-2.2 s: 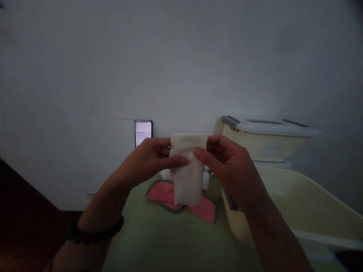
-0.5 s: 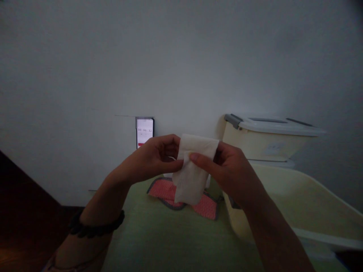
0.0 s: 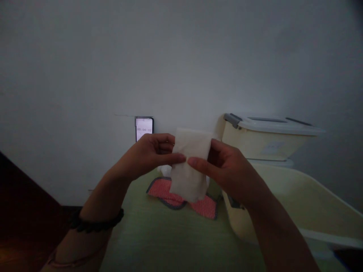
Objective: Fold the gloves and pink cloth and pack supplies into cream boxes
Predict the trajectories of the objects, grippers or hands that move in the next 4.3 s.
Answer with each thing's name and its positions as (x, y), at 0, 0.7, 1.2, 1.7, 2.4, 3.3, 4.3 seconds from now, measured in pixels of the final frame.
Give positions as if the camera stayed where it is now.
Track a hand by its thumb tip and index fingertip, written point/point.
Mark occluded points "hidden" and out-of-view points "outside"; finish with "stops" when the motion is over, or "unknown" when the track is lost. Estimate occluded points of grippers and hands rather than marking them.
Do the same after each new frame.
folded white disposable gloves: (191, 164) (185, 154) (182, 156) (183, 154) (179, 161) (179, 154) (178, 158)
left hand: (185, 160)/(185, 151) (180, 151)/(180, 144) (182, 154)/(181, 151) (185, 147)/(185, 145) (187, 150)/(185, 147) (177, 131)/(179, 140) (180, 133)/(186, 139)
right hand: (190, 160)/(187, 149) (196, 162)/(190, 151) (196, 162)/(195, 154) (194, 163)/(198, 159) (193, 167)/(194, 163) (195, 166)/(191, 159) (192, 167)/(189, 169)

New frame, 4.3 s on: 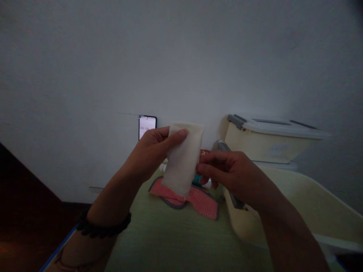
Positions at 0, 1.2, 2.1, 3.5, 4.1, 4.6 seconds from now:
folded white disposable gloves: (183, 158) (187, 156) (193, 162) (200, 163) (200, 170) (195, 164)
left hand: (186, 133)/(191, 139) (190, 137)/(195, 141) (194, 141)/(197, 141) (192, 164)/(196, 156) (189, 161)/(196, 145) (189, 152)/(196, 147)
right hand: (197, 167)/(194, 169) (192, 170)/(193, 170) (199, 159)/(193, 148) (208, 156)/(206, 145) (213, 156)/(208, 142) (217, 148)/(203, 144)

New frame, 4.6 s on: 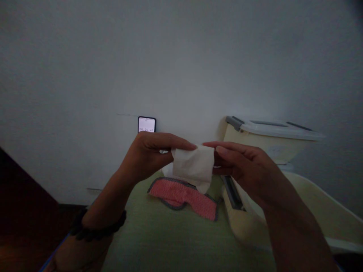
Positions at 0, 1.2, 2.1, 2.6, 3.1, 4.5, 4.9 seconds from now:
folded white disposable gloves: (193, 165) (200, 160) (257, 166) (283, 184) (258, 197) hidden (251, 203)
left hand: (188, 153)/(195, 148) (196, 152)/(197, 147) (240, 159)/(234, 141) (269, 171)/(255, 167) (243, 166)/(238, 162) (246, 169)/(240, 163) (214, 163)/(213, 160)
right hand: (215, 149)/(202, 146) (205, 159)/(196, 144) (264, 160)/(245, 147) (290, 176)/(266, 163) (257, 190)/(249, 187) unknown

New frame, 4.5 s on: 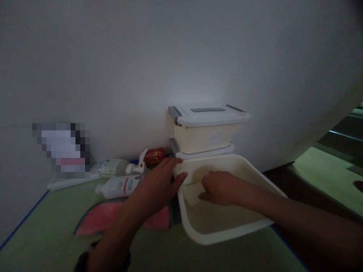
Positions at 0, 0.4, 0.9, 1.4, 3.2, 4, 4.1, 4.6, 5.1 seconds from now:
white disposable gloves: (142, 157) (140, 160) (138, 163) (143, 175) (109, 264) outside outside outside outside
left hand: (185, 172)/(183, 163) (153, 173)/(155, 167) (134, 175)/(137, 171) (144, 167)/(142, 163) (107, 225)/(111, 219) (103, 236)/(92, 227) (99, 234)/(92, 217) (89, 242)/(94, 217) (77, 213)/(82, 212)

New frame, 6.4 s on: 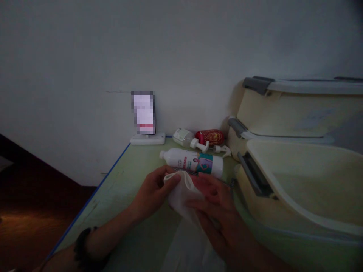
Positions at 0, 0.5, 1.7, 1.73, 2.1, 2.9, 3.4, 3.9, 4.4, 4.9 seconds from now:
white disposable gloves: (186, 224) (197, 218) (191, 231) (191, 233) (192, 234) (192, 233) (191, 233) (191, 232) (191, 233) (203, 230)
left hand: (181, 176)/(178, 182) (191, 200)/(194, 183) (184, 190)/(183, 187) (184, 191)/(184, 190) (186, 198)/(192, 187) (183, 189)/(188, 187) (185, 195)/(187, 190) (180, 184)/(180, 184) (181, 188)/(179, 187) (197, 129)/(206, 125)
right hand: (199, 214)/(185, 203) (213, 201)/(209, 175) (200, 200)/(201, 189) (199, 202)/(199, 194) (207, 200)/(203, 198) (208, 199)/(202, 196) (206, 204)/(203, 203) (208, 211)/(207, 209) (209, 210)/(207, 213) (249, 119)/(244, 138)

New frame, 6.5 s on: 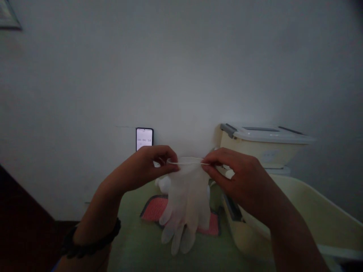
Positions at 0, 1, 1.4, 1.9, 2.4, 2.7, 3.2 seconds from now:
white disposable gloves: (187, 202) (190, 232) (190, 224) (182, 220) (196, 217) (201, 218) (197, 217)
left hand: (180, 169)/(175, 167) (178, 169)/(166, 173) (188, 174)/(183, 183) (190, 179)/(186, 181) (191, 176)/(191, 177) (190, 177)/(190, 176) (189, 173)/(190, 172)
right hand: (207, 167)/(203, 167) (225, 177)/(220, 201) (204, 182)/(202, 192) (204, 184)/(199, 184) (203, 180)/(199, 182) (207, 180)/(200, 178) (206, 177)/(198, 174)

